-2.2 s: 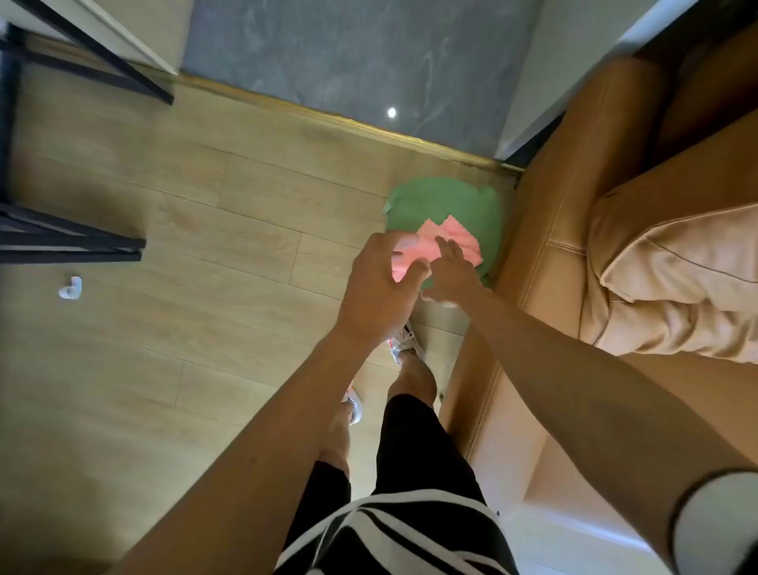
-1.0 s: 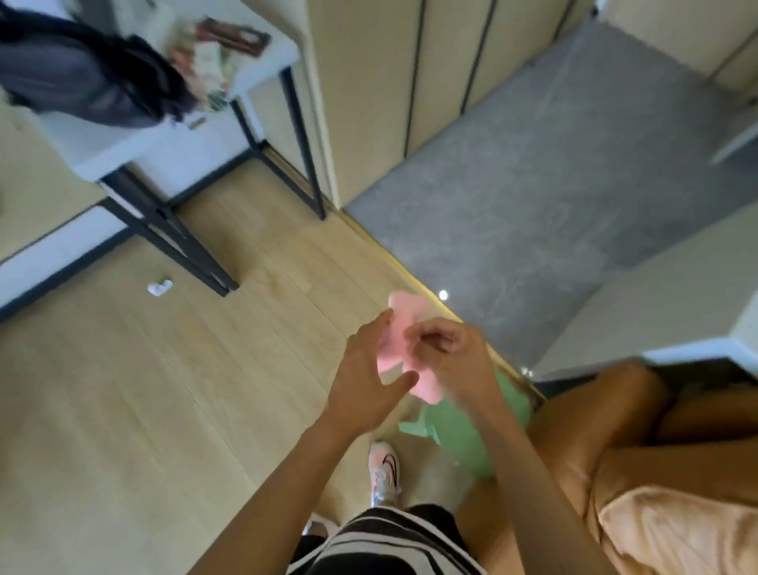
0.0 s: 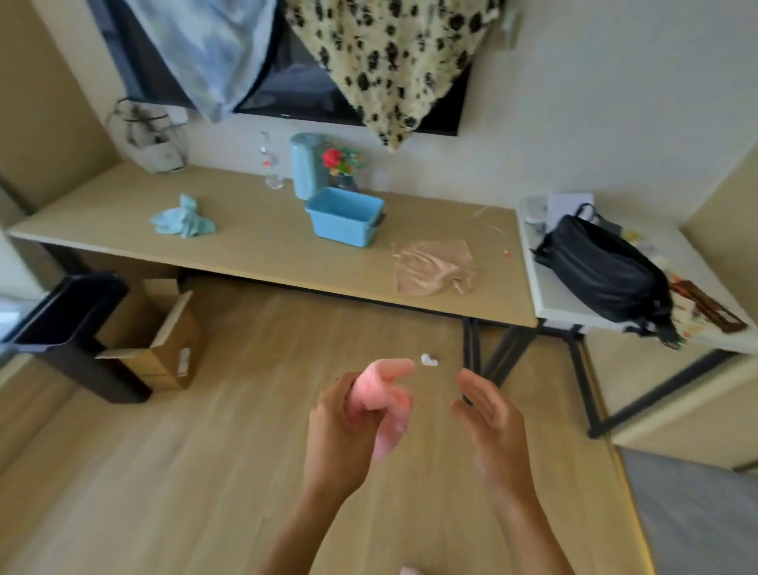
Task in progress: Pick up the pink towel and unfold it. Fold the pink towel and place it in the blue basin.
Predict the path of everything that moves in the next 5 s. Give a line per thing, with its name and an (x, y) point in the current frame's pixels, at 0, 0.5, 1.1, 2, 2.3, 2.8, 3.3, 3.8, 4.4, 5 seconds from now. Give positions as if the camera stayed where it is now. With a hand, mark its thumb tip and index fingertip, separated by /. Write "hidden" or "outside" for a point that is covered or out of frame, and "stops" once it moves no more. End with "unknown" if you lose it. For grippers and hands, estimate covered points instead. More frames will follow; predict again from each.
pink towel: (384, 401) (260, 281) (201, 198) (227, 145) (238, 140) (229, 138) (235, 132) (248, 139) (250, 138) (246, 221)
left hand: (372, 409)/(395, 392) (258, 284)/(262, 269) (185, 196)/(191, 177) (217, 121)/(222, 128) (236, 130)/(235, 116) (220, 123)/(229, 118) (203, 116)/(213, 111) (219, 116)/(221, 116) (218, 120)/(218, 122) (210, 221)/(210, 223)
right hand: (450, 404)/(457, 373) (299, 269)/(304, 248) (226, 193)/(231, 181) (242, 135)/(232, 131) (251, 133)/(242, 130) (248, 128)/(250, 124) (257, 113)/(258, 113) (280, 126)/(278, 127) (286, 129)/(284, 129) (269, 237)/(269, 239)

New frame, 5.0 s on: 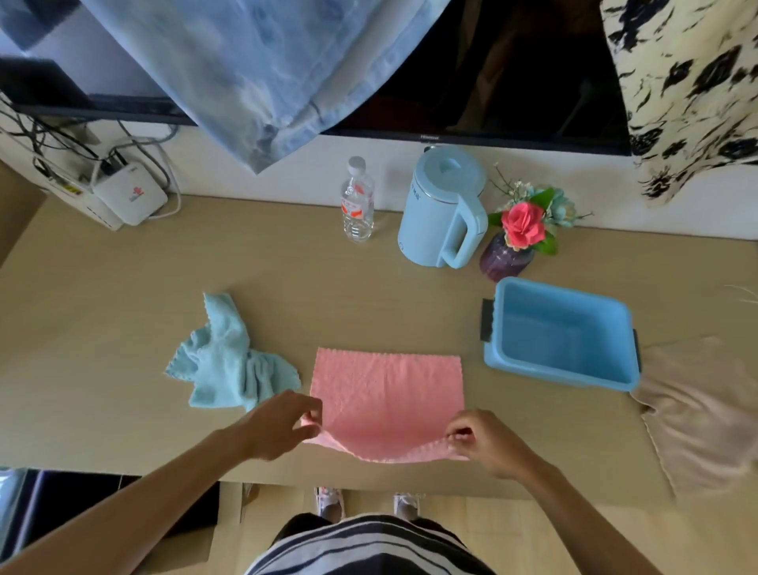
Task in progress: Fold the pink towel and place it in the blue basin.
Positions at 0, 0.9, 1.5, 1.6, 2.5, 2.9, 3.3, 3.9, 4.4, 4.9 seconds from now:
pink towel: (386, 403) (386, 396) (388, 390) (389, 389) (391, 387) (390, 370) (387, 374) (387, 367) stops
left hand: (320, 426)/(319, 427) (323, 361)/(324, 360) (364, 398)/(369, 384) (377, 417)/(377, 394) (343, 444)/(368, 419) (379, 420)/(372, 413) (368, 385)/(354, 398) (362, 380)/(353, 342) (383, 386)/(378, 342) (388, 383)/(381, 334)
right hand: (448, 441)/(445, 443) (446, 366)/(446, 358) (424, 392)/(419, 378) (422, 399)/(420, 383) (418, 455)/(401, 438) (403, 414)/(400, 415) (410, 396)/(410, 383) (411, 356)/(416, 348) (386, 384)/(401, 346) (389, 383)/(411, 349)

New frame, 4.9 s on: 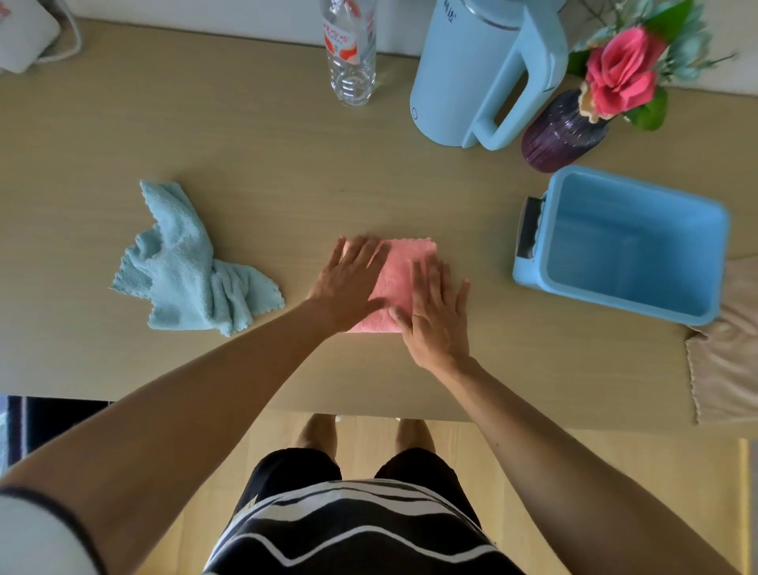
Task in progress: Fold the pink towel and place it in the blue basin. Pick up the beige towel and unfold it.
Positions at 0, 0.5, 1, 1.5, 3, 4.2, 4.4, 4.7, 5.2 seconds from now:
pink towel: (393, 285) (402, 295) (411, 281) (593, 271) (594, 263) (602, 258) stops
beige towel: (726, 350) (726, 350) (726, 350) (726, 350) (726, 350) (726, 350) (726, 350) (740, 320) outside
left hand: (392, 303)/(383, 242) (391, 295)/(384, 287) (407, 286)/(396, 246) (565, 280)/(589, 228) (574, 279)/(584, 235) outside outside outside outside
right hand: (392, 304)/(421, 261) (416, 329)/(462, 297) (439, 301)/(506, 253) (632, 305)/(624, 274) (617, 264)/(608, 241) outside (706, 385)/(739, 372) (715, 387)/(717, 382) outside

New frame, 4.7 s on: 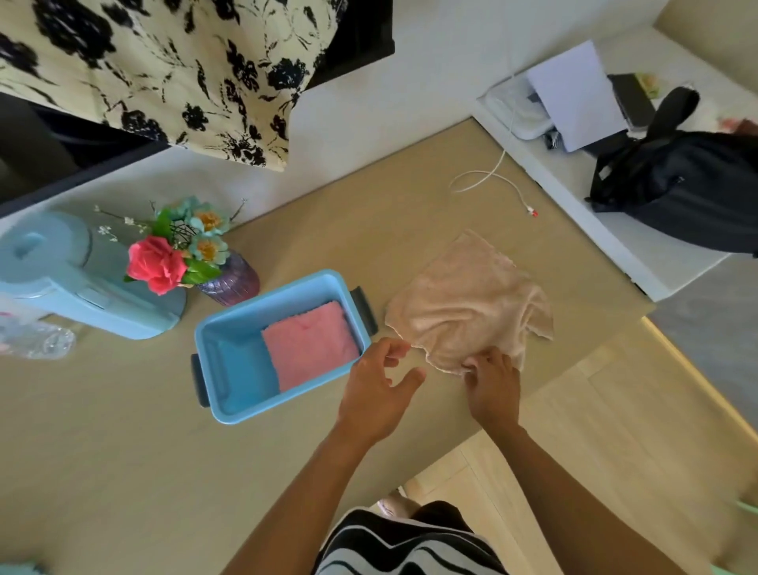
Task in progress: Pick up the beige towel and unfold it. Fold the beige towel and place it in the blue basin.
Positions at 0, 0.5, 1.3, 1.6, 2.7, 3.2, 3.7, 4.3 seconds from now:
beige towel: (469, 305) (433, 306) (72, 432) outside (90, 555) (152, 541) (156, 532) (162, 513)
left hand: (421, 366)/(411, 347) (414, 330)/(393, 285) outside outside outside outside/(56, 574) (52, 557)/(57, 552) (165, 574)/(141, 529)
right hand: (470, 376)/(469, 371) (458, 267)/(459, 276) outside outside (194, 542)/(192, 555) (206, 477)/(216, 455) (216, 446)/(221, 443) (211, 535)/(195, 500)

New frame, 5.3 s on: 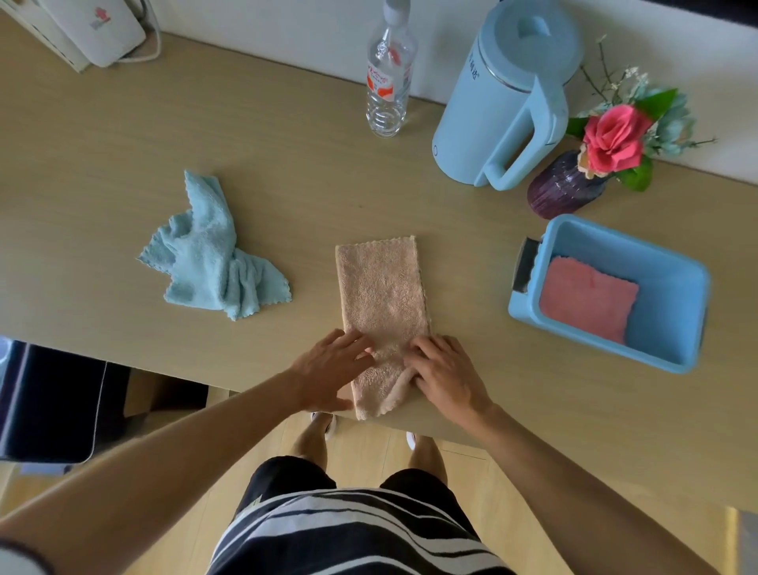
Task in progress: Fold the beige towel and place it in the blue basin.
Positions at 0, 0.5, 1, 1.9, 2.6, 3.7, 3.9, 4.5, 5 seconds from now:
beige towel: (383, 322) (387, 315) (390, 311) (392, 304) (392, 304) (551, 248) (638, 264) (617, 299) (598, 302)
left hand: (355, 410)/(377, 359) (369, 352)/(356, 358) (368, 308)/(352, 319) (374, 322)/(388, 283) (383, 311)/(382, 256) (534, 240)/(519, 204) (586, 245)/(606, 148) (587, 314)/(594, 266) (570, 319)/(571, 281)
right hand: (419, 378)/(407, 359) (397, 371)/(399, 348) (423, 295)/(426, 319) (394, 313)/(403, 289) (398, 340)/(407, 301) (575, 271)/(622, 224) (653, 287)/(673, 258) (641, 327)/(650, 274) (633, 322)/(628, 294)

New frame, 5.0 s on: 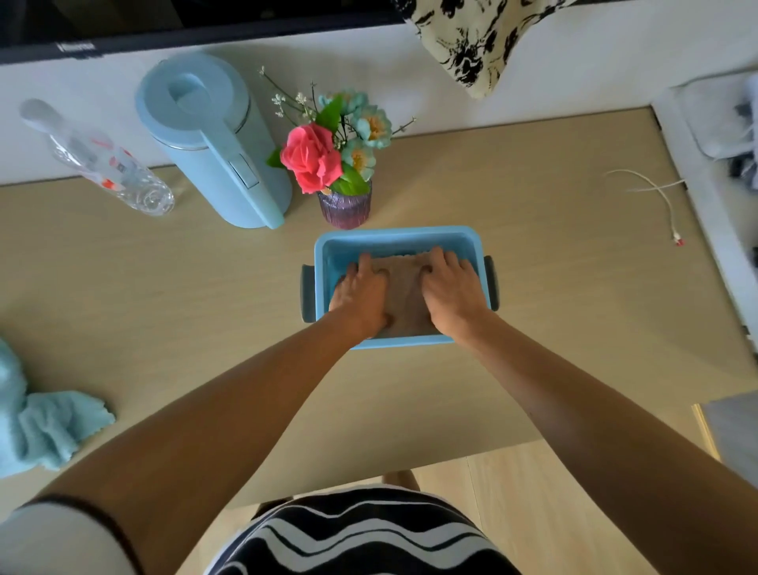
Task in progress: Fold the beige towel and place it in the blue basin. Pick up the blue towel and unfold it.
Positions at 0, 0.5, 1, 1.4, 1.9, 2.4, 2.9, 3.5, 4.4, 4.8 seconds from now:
beige towel: (405, 295) (404, 299) (382, 303) stops
light blue towel: (38, 421) (38, 421) (38, 421) (38, 421) (38, 421) (15, 411) outside (21, 432) (67, 290) (151, 375)
left hand: (388, 321)/(380, 284) (396, 325)/(389, 274) (294, 313)/(284, 287) (85, 390)/(81, 371) (82, 449)/(74, 423) (17, 459)/outside outside outside outside (50, 460)/(56, 458)
right hand: (442, 300)/(432, 275) (427, 299)/(414, 261) (351, 294)/(369, 260) (143, 369)/(148, 318) (52, 436)/(52, 388) (39, 466)/(34, 396) outside outside (93, 279)/(118, 270) (212, 425)/(218, 433)

